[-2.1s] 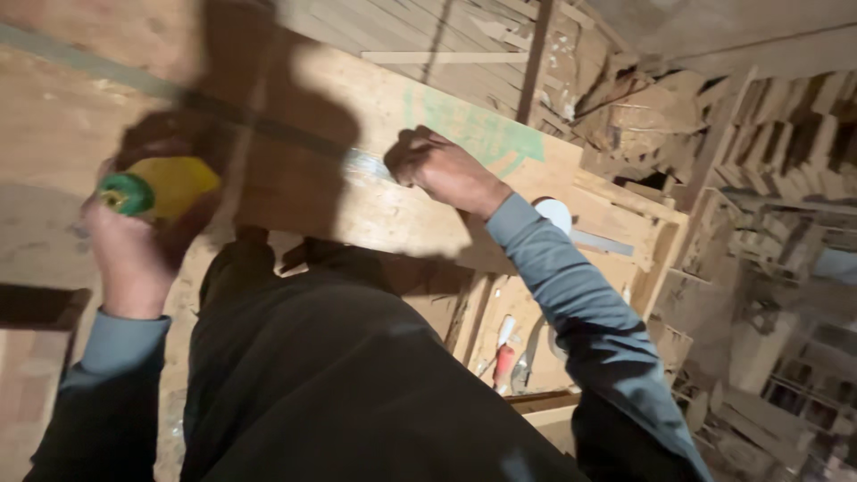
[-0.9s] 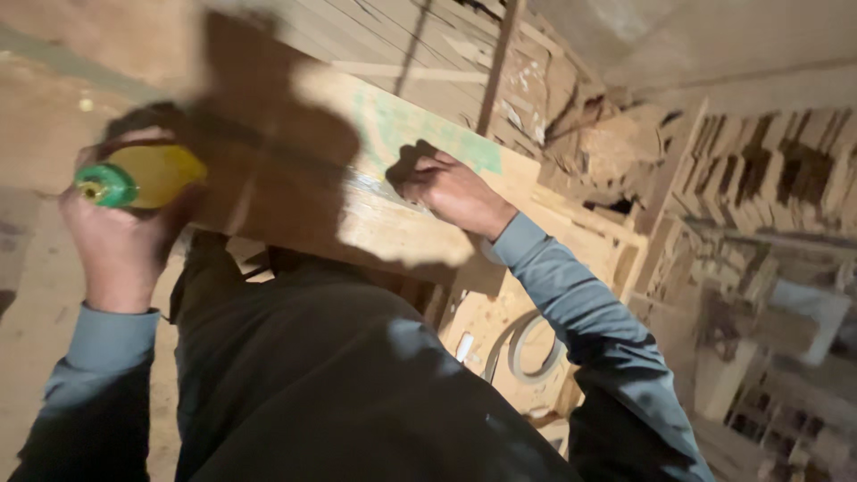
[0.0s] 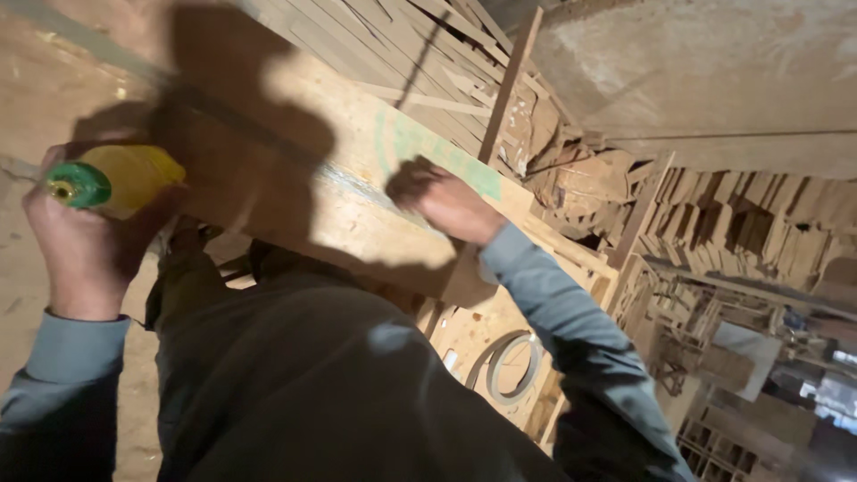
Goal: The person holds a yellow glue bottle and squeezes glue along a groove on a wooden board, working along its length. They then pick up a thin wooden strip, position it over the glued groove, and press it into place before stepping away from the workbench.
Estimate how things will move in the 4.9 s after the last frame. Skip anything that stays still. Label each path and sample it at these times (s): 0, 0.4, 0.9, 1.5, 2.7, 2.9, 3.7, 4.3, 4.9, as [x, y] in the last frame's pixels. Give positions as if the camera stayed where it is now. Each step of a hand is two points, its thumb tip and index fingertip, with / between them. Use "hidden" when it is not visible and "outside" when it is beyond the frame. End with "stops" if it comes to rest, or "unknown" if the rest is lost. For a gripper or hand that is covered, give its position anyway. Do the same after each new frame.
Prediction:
yellow glue bottle with green cap: [120, 181] [197, 165] [240, 175] [276, 181] [440, 261] [434, 249] [432, 276] [487, 296] [527, 300]
small flat glue spreader: [406, 209] [432, 222] [445, 246] [452, 260] [465, 223] [472, 204] [458, 229] [505, 244] [453, 138]
round white tin: [493, 266] [493, 266] [493, 266] [493, 266] [493, 266] [493, 266] [508, 293] [484, 346] [484, 346]
left hand: [184, 186]/[138, 157] [249, 183]/[221, 149] [282, 193]/[264, 155] [310, 198]/[298, 162] [441, 313]/[474, 258] [428, 303]/[467, 249] [428, 296]/[459, 261] [480, 317]/[514, 282] [429, 212]/[452, 188]
right hand: [419, 208]/[405, 204] [460, 236]/[442, 228] [460, 262]/[455, 253] [453, 280]/[453, 267] [459, 261]/[481, 239] [442, 257]/[474, 231] [481, 298]/[516, 299] [473, 329]/[468, 317] [516, 296]/[555, 301]

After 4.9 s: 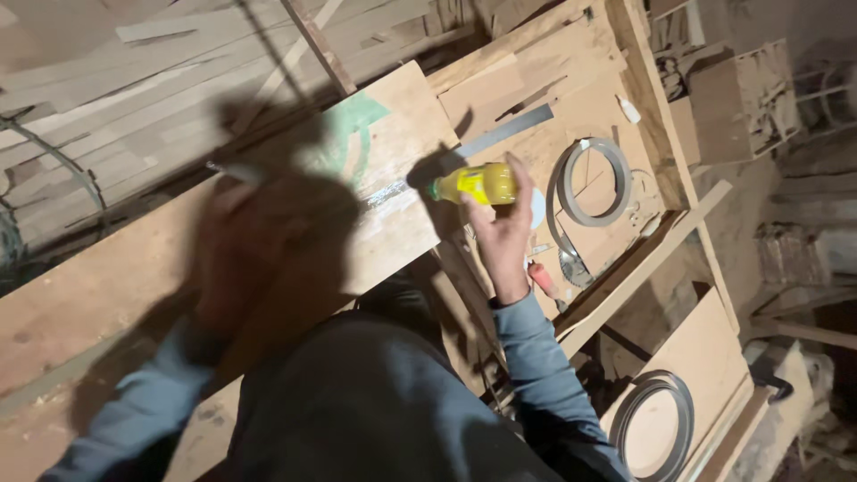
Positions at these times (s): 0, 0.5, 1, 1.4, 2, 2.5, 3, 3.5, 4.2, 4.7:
yellow glue bottle with green cap: [478, 185] [427, 177] [453, 161] [409, 182] [482, 138] [516, 126] [552, 110] [562, 105] [509, 136] [438, 177]
small flat glue spreader: [237, 171] [224, 192] [240, 188] [253, 170] [343, 95] [490, 65] [491, 87] [492, 100] [492, 84] [465, 51]
long thin grey edging strip: [364, 204] [364, 204] [364, 204] [364, 204] [364, 204] [364, 204] [457, 137] [449, 148] [445, 149] [471, 148]
left hand: [304, 238]/[295, 199] [253, 233]/[257, 215] [281, 223]/[277, 208] [286, 211]/[284, 198] [368, 131]/[373, 116] [499, 107]/[501, 97] [501, 108]/[501, 109] [499, 130]/[495, 132] [499, 111]/[506, 115] [481, 80]/[481, 80]
right hand: [464, 195]/[505, 154] [421, 190]/[439, 149] [447, 175]/[469, 131] [410, 200]/[415, 156] [474, 154]/[494, 106] [503, 144]/[532, 100] [534, 127]/[571, 83] [548, 122]/[583, 78] [496, 153]/[528, 112] [428, 199]/[446, 169]

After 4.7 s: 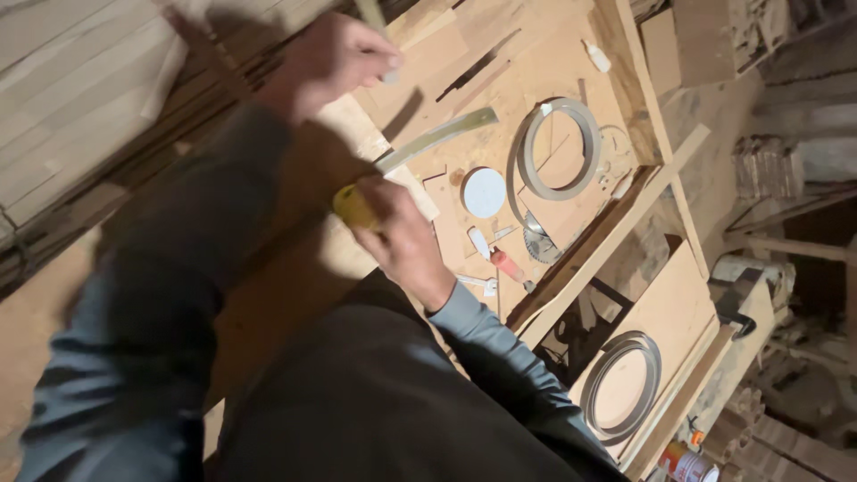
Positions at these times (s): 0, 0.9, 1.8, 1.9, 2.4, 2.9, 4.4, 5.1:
yellow glue bottle with green cap: [355, 206] [390, 227] [505, 122] stops
small flat glue spreader: [375, 27] [181, 172] [278, 235] [288, 241] [331, 268] [313, 226] [401, 145] [425, 148]
left hand: [400, 65]/[403, 61] [215, 211]/[197, 211] [305, 210]/[299, 199] [309, 229]/[306, 220] [330, 273]/[327, 263] [128, 194]/[127, 208] [261, 159]/[259, 153] [446, 99]/[447, 97]
right hand: [351, 228]/[364, 197] [392, 256]/[413, 222] [486, 121]/[529, 100] [507, 148]/[539, 141] [337, 304]/[333, 290] [303, 225]/[317, 226] [407, 148]/[424, 149] [441, 157]/[449, 152]

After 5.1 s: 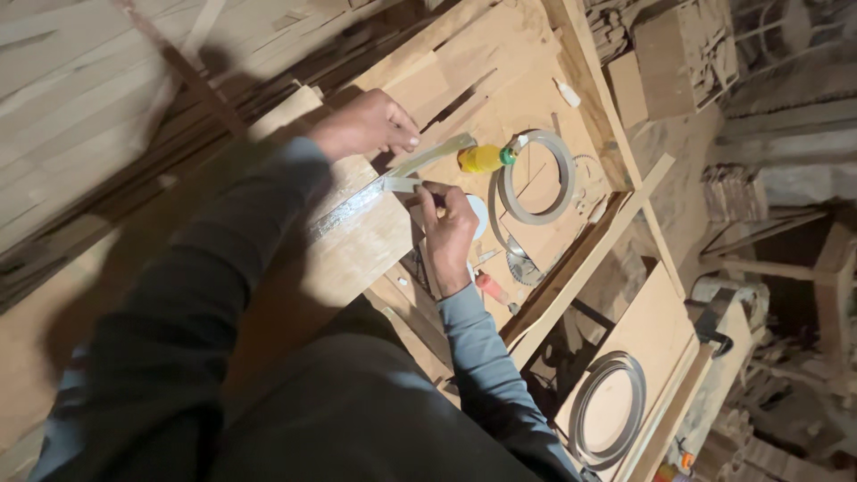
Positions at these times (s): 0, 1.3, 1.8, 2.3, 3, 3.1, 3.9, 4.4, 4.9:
small flat glue spreader: [406, 185] [447, 147] [466, 132] [442, 150] [447, 169] [443, 172] [406, 201] [474, 140] [475, 167]
long thin grey edging strip: [335, 217] [353, 202] [357, 192] [358, 189] [347, 205] [347, 208] [347, 209] [344, 216] [345, 217]
right hand: [421, 193]/[429, 188] [452, 163]/[465, 169] [471, 142]/[485, 151] [449, 169]/[451, 166] [451, 190]/[456, 173] [449, 193]/[447, 176] [427, 212]/[419, 200] [481, 157]/[486, 153] [466, 173]/[468, 171]

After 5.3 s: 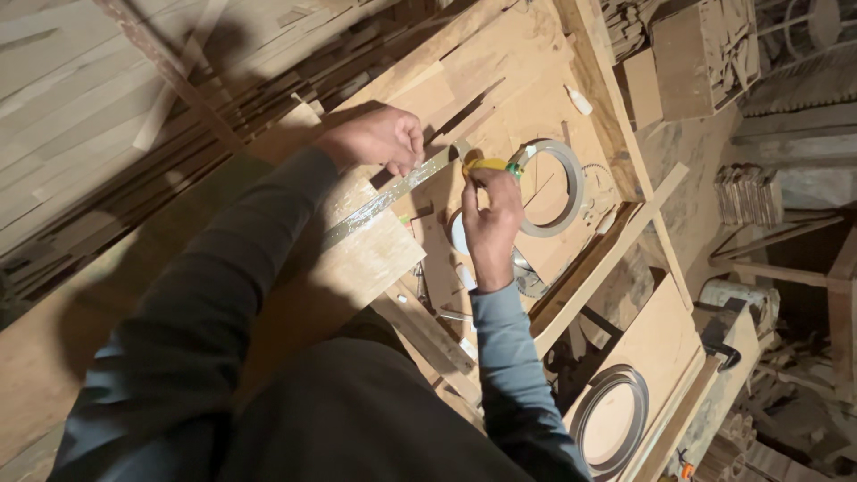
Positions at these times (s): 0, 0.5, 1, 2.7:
small flat glue spreader: [467, 158] [352, 265] [326, 272] hidden
long thin grey edging strip: [341, 230] [337, 236] [326, 240] [176, 314]
left hand: [419, 164]/[422, 156] [423, 167]/[425, 156] [423, 167]/[425, 155] [179, 464]/[190, 452]
right hand: [470, 182]/[473, 176] [357, 271]/[356, 256] [352, 282]/[343, 273] [483, 255]/[487, 246]

